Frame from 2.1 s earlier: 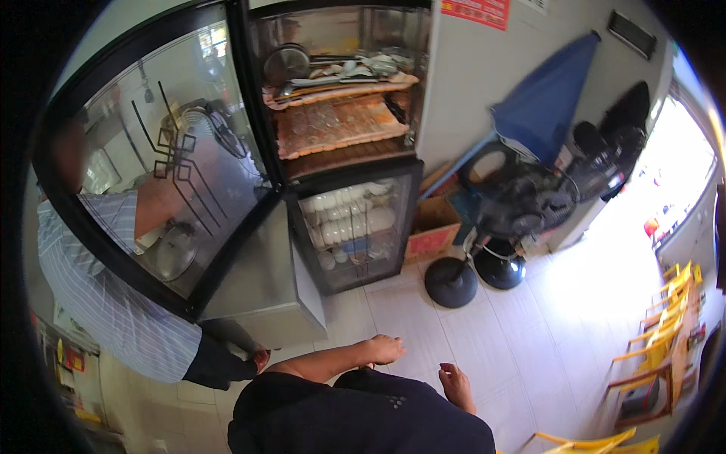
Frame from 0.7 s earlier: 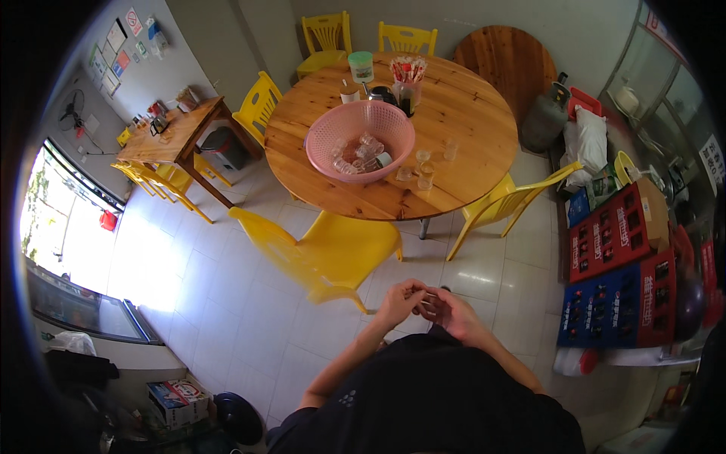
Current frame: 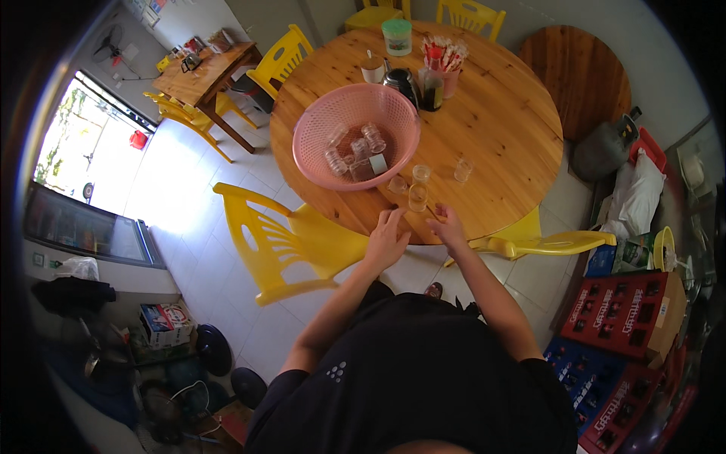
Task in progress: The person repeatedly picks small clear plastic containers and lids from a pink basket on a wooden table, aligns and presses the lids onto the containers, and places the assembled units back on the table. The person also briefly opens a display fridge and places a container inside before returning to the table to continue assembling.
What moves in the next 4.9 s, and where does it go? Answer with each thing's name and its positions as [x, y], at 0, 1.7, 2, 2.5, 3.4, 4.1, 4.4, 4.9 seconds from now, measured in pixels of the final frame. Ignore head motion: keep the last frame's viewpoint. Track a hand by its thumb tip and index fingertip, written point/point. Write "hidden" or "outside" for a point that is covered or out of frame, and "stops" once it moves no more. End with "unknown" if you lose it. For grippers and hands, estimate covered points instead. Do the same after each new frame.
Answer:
clear jar with gold collar: [417, 197] [434, 196] [415, 181] [426, 172] [409, 177] [408, 191] [416, 189] [429, 181]
clear domed lid of gold-collared jar: [397, 184] hidden [396, 198] [398, 167] [395, 155] [397, 176] [399, 163] [418, 160]
left hand: [406, 232]/[405, 213] [403, 213]/[402, 210] [396, 181]/[410, 189] [403, 174]/[398, 154] [387, 161]/[401, 149] [399, 192]/[410, 167] [396, 173]/[407, 160] [381, 173]/[390, 159]
right hand: [427, 220]/[434, 206] [423, 211]/[433, 190] [406, 200]/[408, 175] [409, 177]/[417, 165] [398, 186]/[389, 177] [402, 192]/[392, 200] [420, 163]/[392, 184] [437, 150]/[405, 154]

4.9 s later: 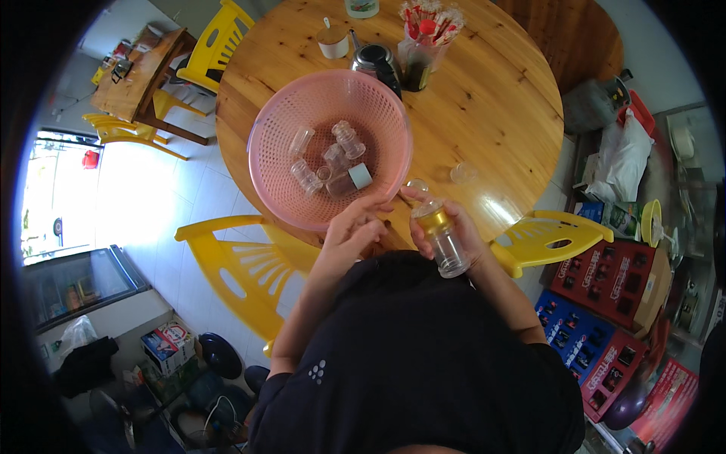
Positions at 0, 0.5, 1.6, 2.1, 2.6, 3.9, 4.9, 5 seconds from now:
clear jar with gold collar: [445, 244] [430, 263] [428, 247] [417, 254] [412, 250] [423, 240] [440, 241] [469, 221]
clear domed lid of gold-collared jar: [427, 209] [406, 252] [346, 233] [374, 228] [388, 236] [394, 231] [438, 225] [470, 209]
left hand: [379, 228]/[386, 200] [425, 270]/[426, 233] [328, 212]/[360, 208] [347, 202]/[387, 189] [373, 238]/[385, 195] [400, 238]/[396, 202] [427, 253]/[422, 202] [389, 222]/[389, 193]
right hand: [450, 195]/[404, 192] [419, 284]/[394, 203] [426, 265]/[424, 186] [411, 270]/[410, 196] [401, 269]/[404, 192] [401, 251]/[415, 196] [427, 242]/[433, 191] [455, 223]/[464, 188]

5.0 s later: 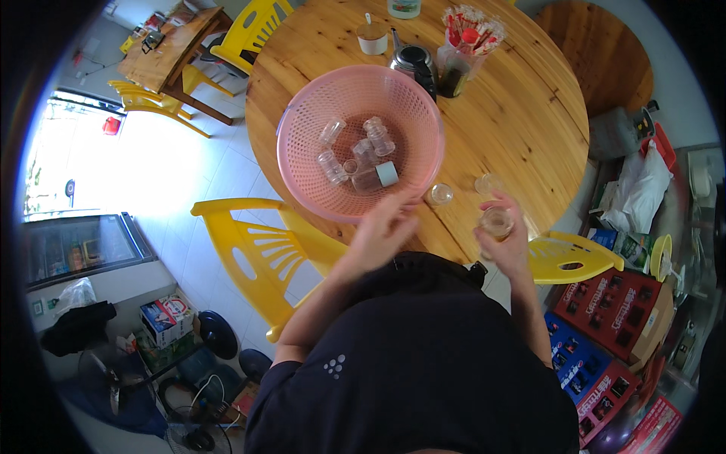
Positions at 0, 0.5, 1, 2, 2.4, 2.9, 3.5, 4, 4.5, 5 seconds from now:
clear jar with gold collar: [495, 230] [522, 204] stops
clear domed lid of gold-collared jar: [497, 219] [532, 201] stops
small clear plastic jar: [439, 195] [439, 195] [439, 195] [443, 252] [463, 270] [496, 240] [466, 243] [453, 256] [450, 250] [464, 215]
clear plastic lid: [442, 193] [442, 193] [442, 193] [425, 239] [365, 225] [392, 241] [386, 241] [436, 250] [451, 245] [469, 213]
left hand: [413, 222]/[417, 194] [381, 224]/[385, 210] [382, 226]/[389, 215] [433, 241]/[433, 223] [344, 201]/[376, 215] [379, 215]/[408, 226] [373, 215]/[398, 219] [445, 261]/[450, 223] [454, 271]/[463, 217] [342, 169]/[340, 158]
right hand: [477, 232]/[489, 199] [513, 195]/[533, 192] [469, 236]/[485, 222] [421, 264]/[434, 231] [445, 287]/[455, 250] [498, 247]/[497, 220] [457, 260]/[463, 232] [433, 264]/[441, 223] [429, 254]/[432, 222] [448, 221]/[464, 198]

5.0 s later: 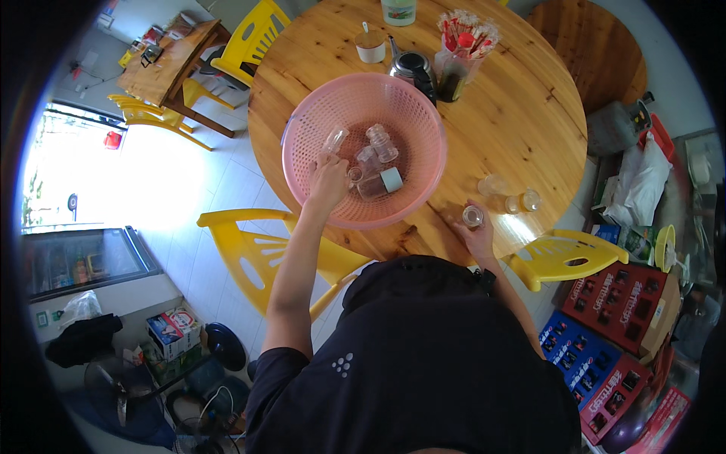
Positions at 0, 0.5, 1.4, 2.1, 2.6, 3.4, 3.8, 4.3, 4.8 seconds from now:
small clear plastic jar: [490, 185] [490, 185] [491, 186] [431, 232] [426, 247] [470, 217] [491, 181] [472, 172] [468, 172]
clear plastic lid: [355, 174] [359, 172] [317, 202] [416, 216] [413, 228] [269, 208] hidden hidden hidden
left hand: [346, 177]/[344, 166] [356, 179]/[352, 168] [297, 196]/[316, 184] [405, 221]/[415, 196] [401, 232]/[415, 208] [242, 193]/[265, 183] [311, 183]/[310, 185] [332, 145]/[322, 138] [337, 141]/[330, 128]
right hand: [453, 223]/[468, 201] [490, 217]/[497, 195] [486, 194]/[480, 181] [420, 244]/[410, 224] [417, 251]/[407, 245] [456, 236]/[467, 198] [480, 192]/[488, 168] [463, 177]/[471, 159] [470, 180]/[474, 155]

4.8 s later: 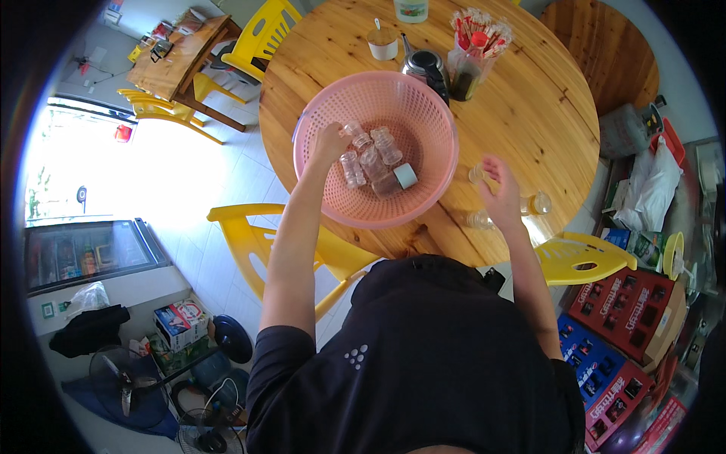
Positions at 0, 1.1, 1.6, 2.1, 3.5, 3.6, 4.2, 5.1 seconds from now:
clear plastic lid: hidden [431, 222] [429, 231] [426, 241] [427, 224] [425, 224] [443, 257] [489, 207]
small clear plastic jar: [354, 133] [442, 225] [432, 240] [439, 246] [442, 247] [440, 248] [453, 262] [487, 219]
left hand: [349, 138]/[342, 125] [436, 237]/[436, 215] [415, 193]/[426, 204] [425, 222]/[445, 209] [414, 204]/[426, 205] [418, 208]/[425, 205] [460, 255]/[448, 230] [349, 181]/[347, 174]
right hand: [482, 182]/[486, 156] [428, 241]/[436, 204] [420, 257]/[423, 228] [419, 261]/[419, 237] [441, 217]/[420, 231] [436, 223]/[419, 232] [430, 273]/[429, 249] [474, 227]/[481, 194]

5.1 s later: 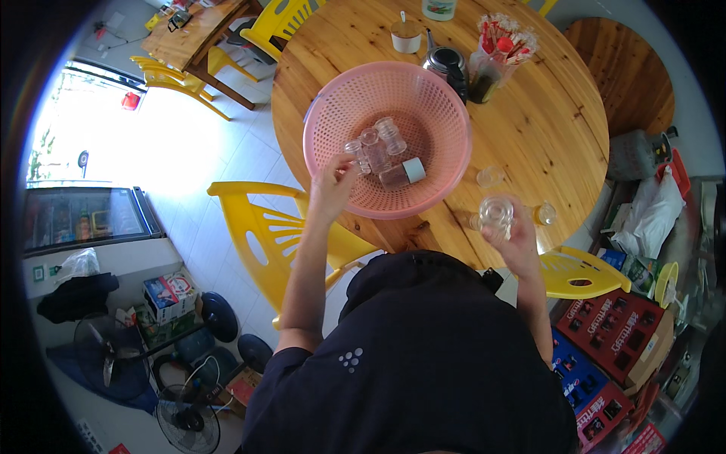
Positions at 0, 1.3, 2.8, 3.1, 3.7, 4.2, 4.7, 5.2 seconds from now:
clear plastic lid: [497, 211] [471, 199] stops
small clear plastic jar: [495, 222] [465, 203] stops
small clear plastic jar: [355, 154] [361, 173] [481, 249] [458, 194] [413, 111] [425, 124] [448, 115] [489, 84]
clear plastic lid: [364, 167] [375, 153] [402, 236] [396, 173] hidden hidden hidden hidden
left hand: [358, 168]/[356, 161] [363, 142]/[378, 138] [406, 212]/[416, 213] [416, 176]/[408, 156] [359, 124]/[362, 122] [368, 140]/[360, 135] [362, 132]/[360, 136] [268, 128]/[281, 122]
right hand: [480, 229]/[490, 197] [475, 214]/[476, 178] [486, 263]/[489, 232] [480, 195]/[467, 172] [432, 125]/[423, 94] [433, 129]/[436, 110] [424, 140]/[421, 103] [447, 111]/[427, 75]

